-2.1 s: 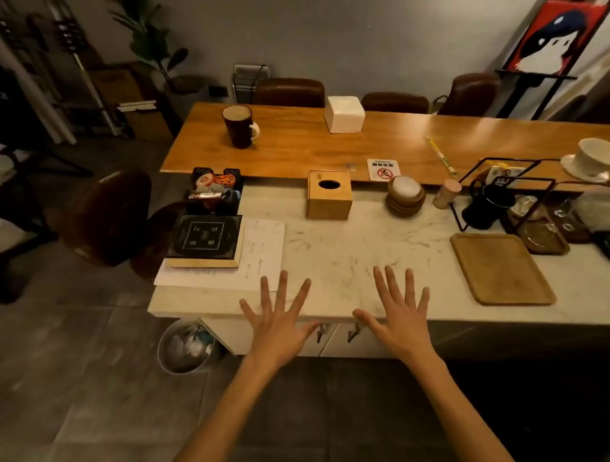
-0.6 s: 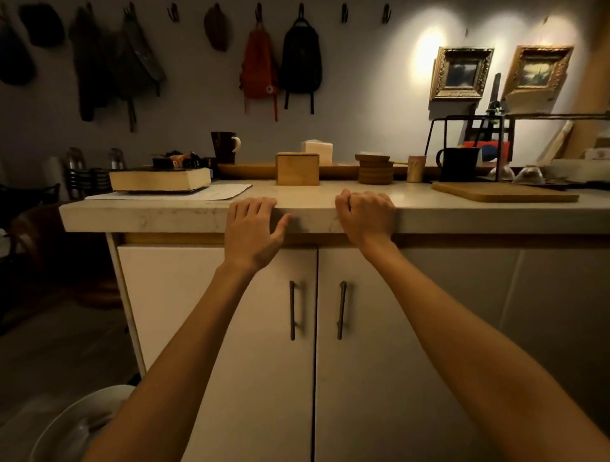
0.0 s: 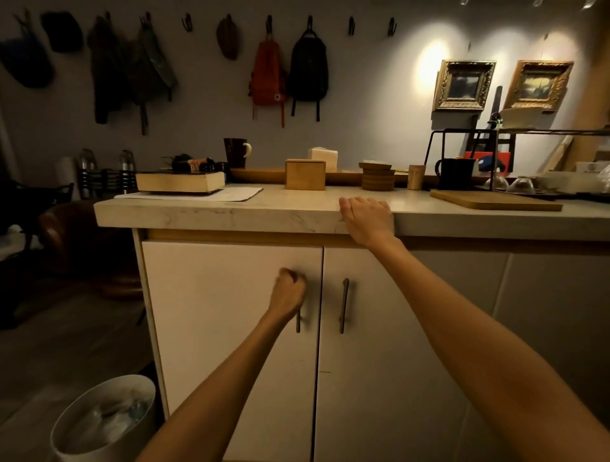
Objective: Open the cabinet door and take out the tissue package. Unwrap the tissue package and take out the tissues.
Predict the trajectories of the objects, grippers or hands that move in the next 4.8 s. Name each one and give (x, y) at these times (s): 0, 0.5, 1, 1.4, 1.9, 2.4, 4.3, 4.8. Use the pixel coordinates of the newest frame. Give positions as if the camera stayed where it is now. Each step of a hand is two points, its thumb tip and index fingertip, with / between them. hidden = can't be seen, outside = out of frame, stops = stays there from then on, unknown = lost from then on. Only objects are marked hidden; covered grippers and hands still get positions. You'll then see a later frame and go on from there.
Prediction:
white cabinet door with bar handle: (236, 348) (217, 388) (113, 421) (73, 420) (55, 423) (36, 427) hidden (228, 342)
clear plastic tissue bag: hidden hidden hidden hidden hidden (252, 315) (400, 329) (367, 338)
stack of white tissues: hidden hidden hidden hidden hidden hidden (403, 313) (361, 324)
left hand: (302, 277)/(294, 275) (237, 310)/(234, 295) (47, 328)/(56, 351) (89, 281)/(50, 303) (84, 277)/(28, 305) (83, 277)/(25, 304) unknown
right hand: (342, 203)/(346, 207) (269, 254)/(256, 234) (89, 288)/(65, 288) (114, 250)/(110, 263) (111, 250)/(99, 252) (205, 353)/(221, 306) (423, 310)/(415, 306) (380, 323)/(370, 320)

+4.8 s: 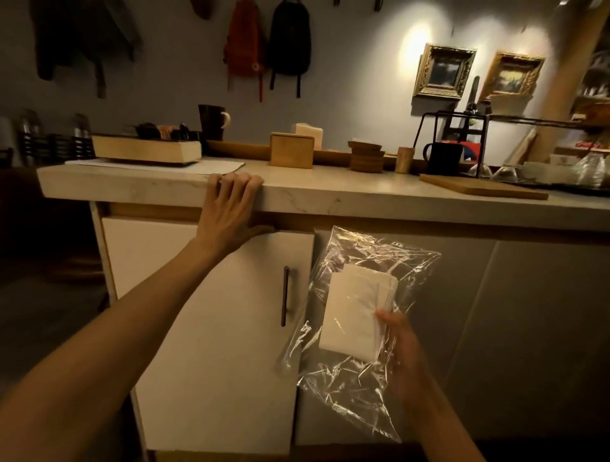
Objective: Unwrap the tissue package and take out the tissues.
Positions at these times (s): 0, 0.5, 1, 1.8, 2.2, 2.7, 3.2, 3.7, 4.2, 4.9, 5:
white cabinet door with bar handle: (212, 335) (198, 319) outside hidden hidden hidden hidden hidden hidden hidden hidden
clear plastic tissue bag: (360, 326) (335, 319) (304, 66) outside (307, 19) (303, 121) (306, 121) (304, 38) (327, 37) (321, 78) (319, 83)
stack of white tissues: (357, 312) (332, 302) (306, 35) outside (308, 9) (300, 120) (303, 119) (293, 30) (322, 23) (317, 78) (315, 85)
left hand: (273, 233)/(255, 182) (262, 223)/(256, 183) (251, 51)/(273, 82) outside outside/(320, 14) (308, 106)/(303, 112) (302, 100)/(302, 107) (263, 15)/(272, 14) (282, 1)/(286, 21) (287, 63)/(288, 70) (287, 58)/(289, 66)
right hand: (378, 311)/(366, 307) (352, 300)/(335, 295) outside/(301, 26) outside (328, 8)/(319, 26) (370, 118)/(370, 131) (305, 98)/(302, 107) (349, 32)/(340, 33) (378, 23)/(370, 25) (298, 43)/(299, 47) (288, 62)/(289, 58)

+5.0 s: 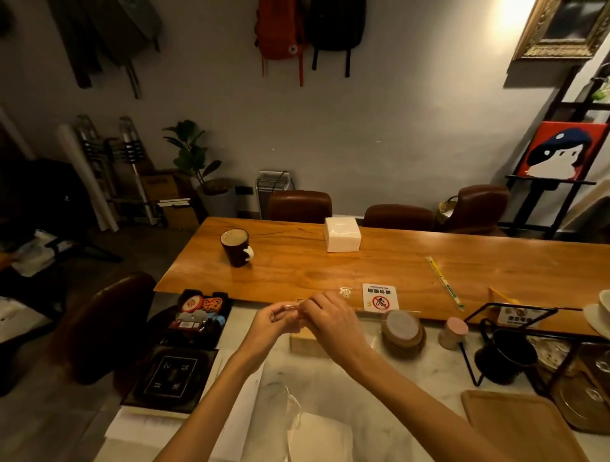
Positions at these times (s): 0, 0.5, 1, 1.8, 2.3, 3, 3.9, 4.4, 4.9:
clear plastic tissue bag: (332, 386) (330, 393) (336, 382) (337, 390) (341, 391) (326, 368) (345, 407) (361, 406) (378, 406)
stack of white tissues: (320, 440) (310, 431) (320, 431) (338, 436) (341, 429) (335, 390) (357, 404) (347, 405) (341, 406)
left hand: (300, 313)/(304, 305) (288, 323)/(290, 300) (311, 321)/(315, 281) (392, 303)/(395, 292) (399, 323)/(397, 294) (369, 309)/(363, 302) (389, 369)/(373, 347) unknown
right hand: (300, 324)/(301, 312) (300, 294)/(300, 284) (382, 331)/(401, 300) (376, 343)/(395, 306) (378, 344)/(398, 308) (354, 369)/(352, 328) (396, 429)/(367, 418) unknown

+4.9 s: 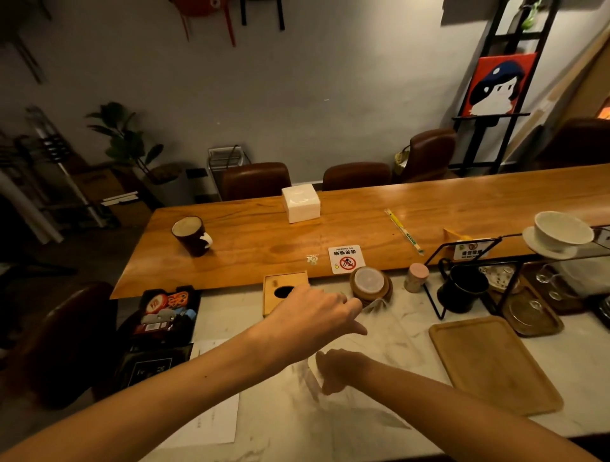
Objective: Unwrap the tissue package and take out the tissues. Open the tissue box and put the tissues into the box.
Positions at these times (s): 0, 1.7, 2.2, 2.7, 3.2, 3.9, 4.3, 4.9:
clear plastic tissue bag: (353, 362) (171, 317) (161, 342) (165, 331) (165, 339) stops
stack of white tissues: (319, 370) (339, 327) (313, 356) (310, 354) stops
wooden tissue box with hinged lid: (284, 291) (284, 291) (284, 291) (284, 291) (281, 300) (266, 365) stops
left hand: (366, 325)/(351, 302) (165, 359)/(175, 339) (170, 412)/(179, 402) (188, 362)/(193, 353) (261, 291)/(269, 283) (242, 374)/(244, 348) (242, 369)/(244, 347) (241, 367)/(242, 347)
right hand: (326, 386)/(325, 356) (344, 322)/(343, 315) (322, 352)/(333, 344) (325, 337)/(347, 324) (301, 281)/(295, 288) (268, 375)/(274, 346) (270, 388)/(279, 365) (274, 307)/(280, 308)

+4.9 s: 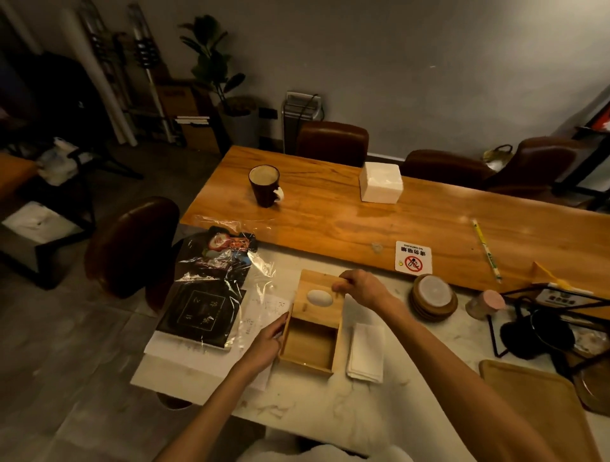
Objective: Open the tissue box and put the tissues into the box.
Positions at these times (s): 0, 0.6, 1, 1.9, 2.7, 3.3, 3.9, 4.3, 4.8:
stack of white tissues: (366, 352) (376, 360) (402, 372) (450, 405) (447, 409) (437, 386) (316, 323) (290, 338) (290, 339)
left hand: (287, 332)/(291, 312) (370, 372)/(365, 381) (384, 380)/(354, 349) (419, 402)/(404, 364) (417, 406)/(409, 369) (332, 288)/(343, 260) (330, 286)/(332, 277) (331, 284)/(331, 277) (330, 283)/(330, 283)
right hand: (333, 286)/(336, 289) (365, 349)/(364, 330) (408, 377)/(402, 351) (444, 403)/(454, 369) (430, 413)/(453, 365) (431, 381)/(412, 372) (320, 338)/(319, 303) (294, 357)/(295, 330) (296, 344)/(296, 340)

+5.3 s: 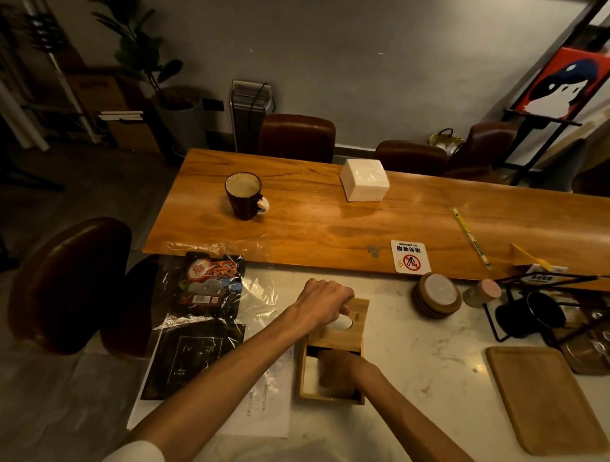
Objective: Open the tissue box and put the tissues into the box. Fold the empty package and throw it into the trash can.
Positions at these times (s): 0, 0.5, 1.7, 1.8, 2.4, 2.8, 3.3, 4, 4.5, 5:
clear plastic tissue bag: (214, 307) (214, 307) (214, 307) (214, 307) (214, 307) (214, 307) (214, 307) (214, 307) (225, 308) (237, 312)
stack of white tissues: (316, 377) (325, 379) (345, 390) (345, 390) (345, 390) (345, 390) (349, 369) (358, 272) hidden hidden
wooden tissue box with hinged lid: (333, 367) (332, 363) (336, 370) (334, 370) (336, 369) (333, 368) (336, 363) (346, 287) stops
left hand: (346, 304)/(346, 301) (324, 320)/(333, 296) (317, 323)/(304, 308) (308, 304)/(306, 295) (314, 363)/(304, 317) (307, 385)/(304, 337) (329, 372)/(316, 330) (345, 290)/(326, 262) (253, 242)/(255, 240) (188, 228)/(183, 226)
right hand: (325, 374)/(308, 350) (346, 382)/(331, 349) (371, 334)/(370, 322) (381, 317)/(368, 310) (372, 365)/(362, 358) (360, 381)/(369, 358) (360, 365)/(359, 343) (365, 286)/(367, 272) (265, 307)/(264, 308) (288, 314)/(285, 313)

